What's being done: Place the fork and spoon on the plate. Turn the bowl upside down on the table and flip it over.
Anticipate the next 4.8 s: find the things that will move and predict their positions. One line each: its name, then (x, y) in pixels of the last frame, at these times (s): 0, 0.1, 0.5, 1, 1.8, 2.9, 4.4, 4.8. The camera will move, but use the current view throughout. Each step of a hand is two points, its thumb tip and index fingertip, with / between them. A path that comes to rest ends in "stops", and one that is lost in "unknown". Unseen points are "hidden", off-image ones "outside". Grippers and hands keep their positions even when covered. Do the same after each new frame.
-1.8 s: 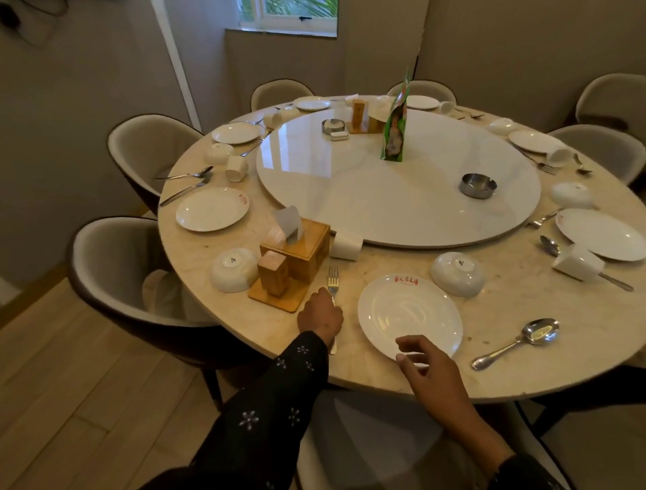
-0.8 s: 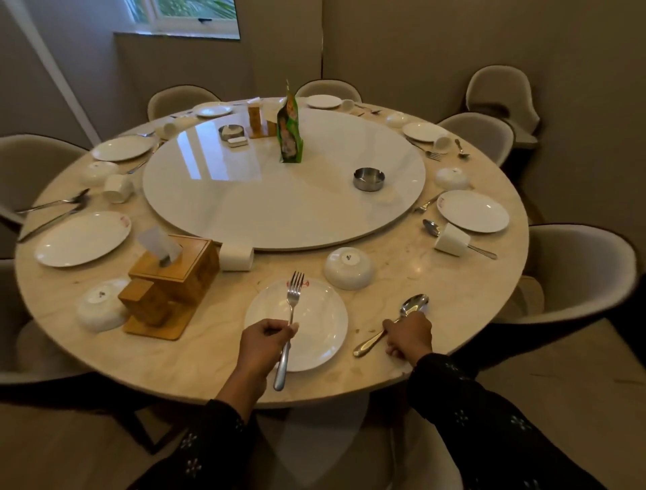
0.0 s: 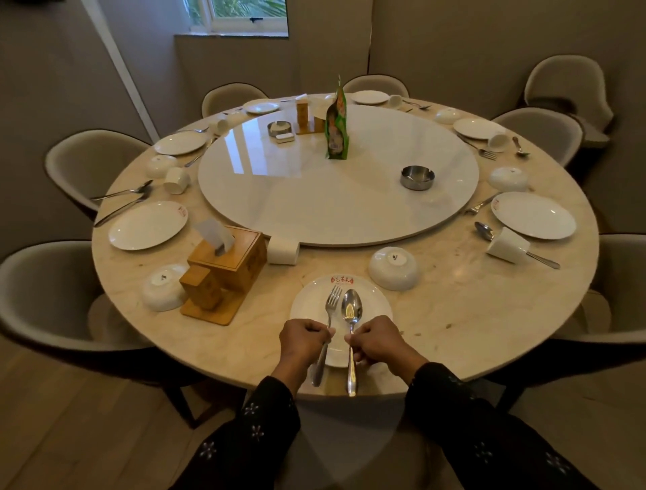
metal spoon: (351, 335) (351, 337) (348, 337) (345, 321) stops
small white bowl: (394, 268) (394, 268) (394, 268) (394, 268) (394, 268) (394, 268) (414, 270) (428, 259)
left hand: (334, 329)/(332, 333) (333, 331)/(332, 335) (333, 337)/(331, 338) (291, 313)/(279, 303) (289, 316)/(283, 307) (291, 316)/(283, 308) (411, 250)/(395, 246) (414, 228)/(417, 237)
right hand: (346, 336)/(351, 345) (346, 337)/(351, 346) (344, 335)/(349, 347) (384, 331)/(397, 315) (381, 313)/(379, 298) (384, 311)/(382, 301) (423, 244)/(420, 265) (438, 231)/(428, 252)

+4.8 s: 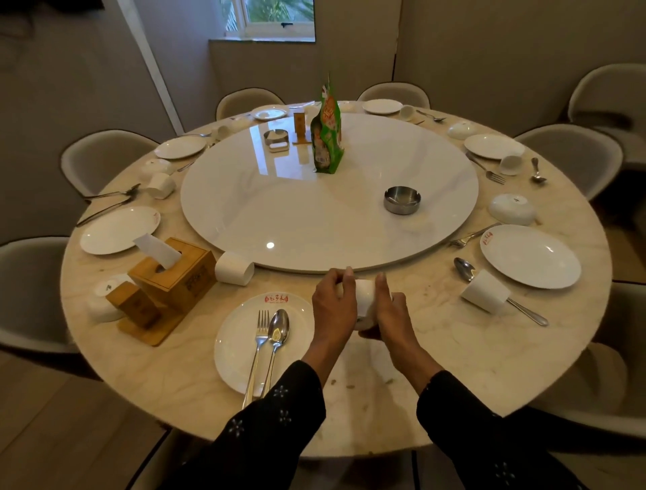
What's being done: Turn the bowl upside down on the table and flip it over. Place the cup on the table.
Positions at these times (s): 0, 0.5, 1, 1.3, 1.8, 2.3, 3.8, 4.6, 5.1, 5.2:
small white bowl: (363, 304) (348, 316) (361, 350) (367, 344) (358, 337) stops
small white cup: (234, 269) (234, 269) (234, 269) (234, 269) (234, 269) (234, 269) (231, 264) (186, 306) (197, 306) (199, 310)
left hand: (349, 267)/(355, 277) (318, 305)/(313, 288) (334, 354)/(325, 346) (343, 356)/(335, 355) (339, 355)/(332, 351) (292, 320)/(295, 318) (238, 277)/(236, 247) (181, 308)/(185, 305) (197, 326)/(194, 290) (200, 329)/(197, 294)
right hand: (379, 273)/(378, 292) (366, 299)/(378, 286) (389, 348)/(387, 335) (392, 343)/(393, 331) (381, 334)/(380, 326) (337, 318)/(338, 305) (272, 338)/(297, 322) (270, 345)/(286, 328) (275, 351)/(285, 336) (276, 353)/(286, 336)

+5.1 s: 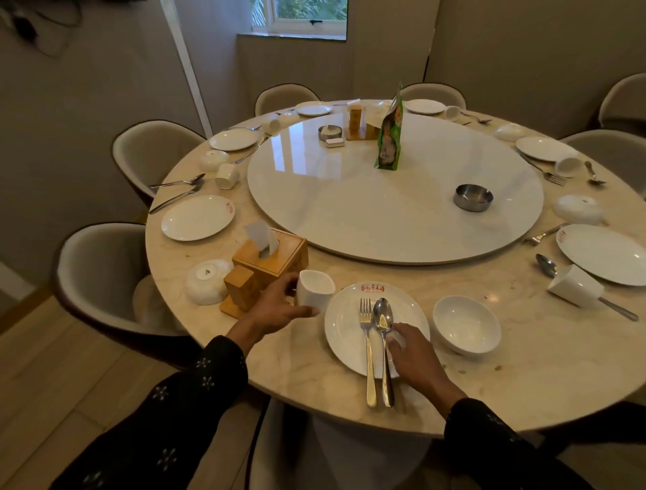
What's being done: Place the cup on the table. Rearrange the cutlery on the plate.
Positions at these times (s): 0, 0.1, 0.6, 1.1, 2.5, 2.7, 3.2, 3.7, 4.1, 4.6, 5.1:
small white cup: (315, 291) (313, 295) (304, 304) stops
left hand: (320, 309)/(306, 275) (318, 312)/(305, 280) (302, 325)/(302, 290) (301, 326)/(287, 304) (346, 343)/(340, 337) (404, 328)/(404, 325) (593, 289)/(585, 290) outside outside (639, 310)/(636, 310) (619, 297)/(606, 294)
right hand: (389, 336)/(391, 322) (390, 338)/(392, 323) (390, 337)/(393, 321) (414, 337)/(416, 322) (450, 352)/(447, 356) (495, 339)/(489, 342) outside outside outside outside (628, 262)/(618, 264)

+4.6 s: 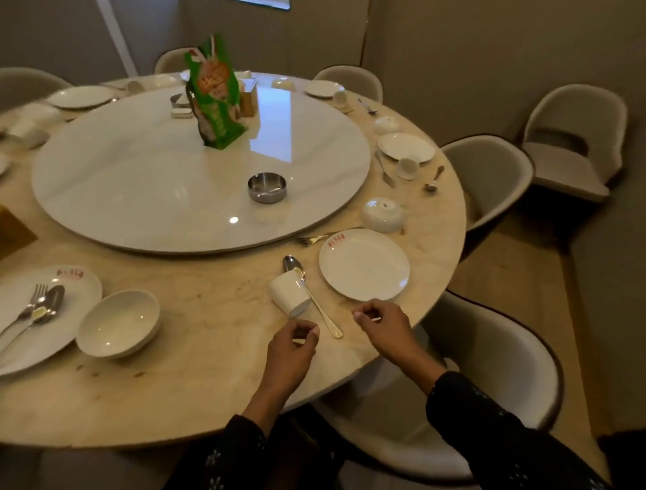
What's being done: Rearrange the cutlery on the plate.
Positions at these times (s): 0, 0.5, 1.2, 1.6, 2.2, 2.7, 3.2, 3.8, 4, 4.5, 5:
metal spoon: (311, 296) (311, 296) (313, 284) (321, 285) (322, 271) (324, 269) (358, 264) (378, 276) stops
metal fork: (323, 236) (323, 236) (323, 236) (323, 236) (323, 235) (315, 229) (372, 241) (385, 269) stops
white plate with red logo: (364, 265) (364, 265) (364, 265) (364, 265) (364, 265) (364, 265) (364, 265) (364, 265) (364, 265) (369, 263) (379, 261)
left hand: (316, 326)/(317, 326) (324, 310)/(316, 305) (330, 290)/(316, 294) (335, 301)/(329, 300) (328, 276)/(326, 274) (328, 269)/(328, 270) (366, 264)/(362, 267) (387, 275)/(381, 280) (385, 272)/(382, 279) (350, 290)/(331, 281) (355, 279)/(338, 272)
right hand: (355, 311)/(354, 312) (345, 273)/(339, 274) (395, 256)/(391, 259) (373, 236)/(369, 239) (330, 224)/(326, 227) (326, 228)/(325, 228) (368, 236)/(368, 235) (380, 265)/(385, 261) (380, 263)/(382, 262) (398, 252)/(390, 238) (397, 249)/(390, 231)

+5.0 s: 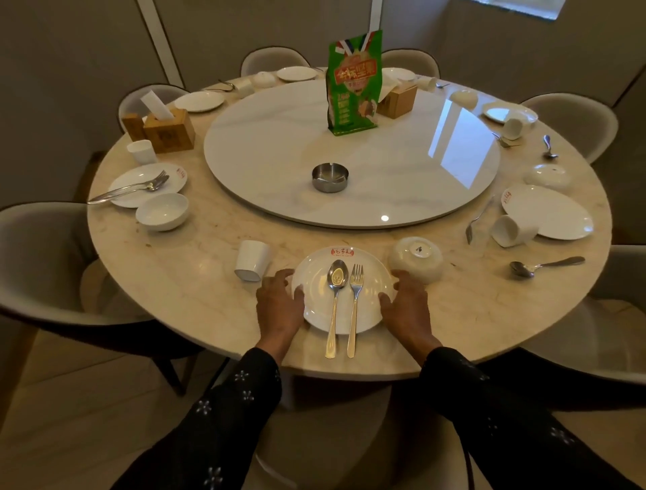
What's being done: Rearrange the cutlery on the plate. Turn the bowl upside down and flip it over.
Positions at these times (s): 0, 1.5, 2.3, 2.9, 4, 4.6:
small white cup: (252, 261) (268, 253) (278, 257) stops
small white bowl: (416, 260) (416, 260) (416, 260) (416, 260) (431, 253) (420, 268)
left hand: (301, 286)/(294, 271) (278, 260)/(260, 235) (272, 274)/(282, 242) (345, 251)/(342, 221) (431, 234)/(416, 229) (398, 264)/(383, 250)
right hand: (379, 296)/(391, 275) (371, 296)/(389, 281) (374, 295)/(392, 279) (415, 267)/(429, 260) (443, 234)/(440, 246) (441, 262)/(445, 251)

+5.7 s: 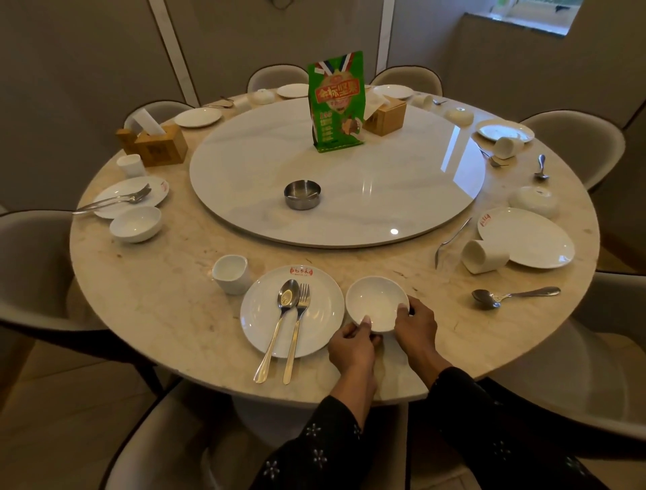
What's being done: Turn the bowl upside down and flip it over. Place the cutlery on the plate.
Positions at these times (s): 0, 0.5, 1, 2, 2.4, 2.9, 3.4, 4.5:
left hand: (368, 320)/(363, 320) (295, 295)/(292, 300) (246, 315)/(246, 301) (248, 310)/(250, 295) (243, 299)/(237, 294) (456, 296)/(457, 295) (573, 360)/(576, 362) (526, 284)/(522, 296)
right hand: (405, 303)/(402, 294) (395, 306)/(409, 299) (395, 323)/(411, 311) (398, 334)/(415, 318) (404, 323)/(429, 324) (540, 319)/(532, 313) outside (536, 243)/(529, 245)

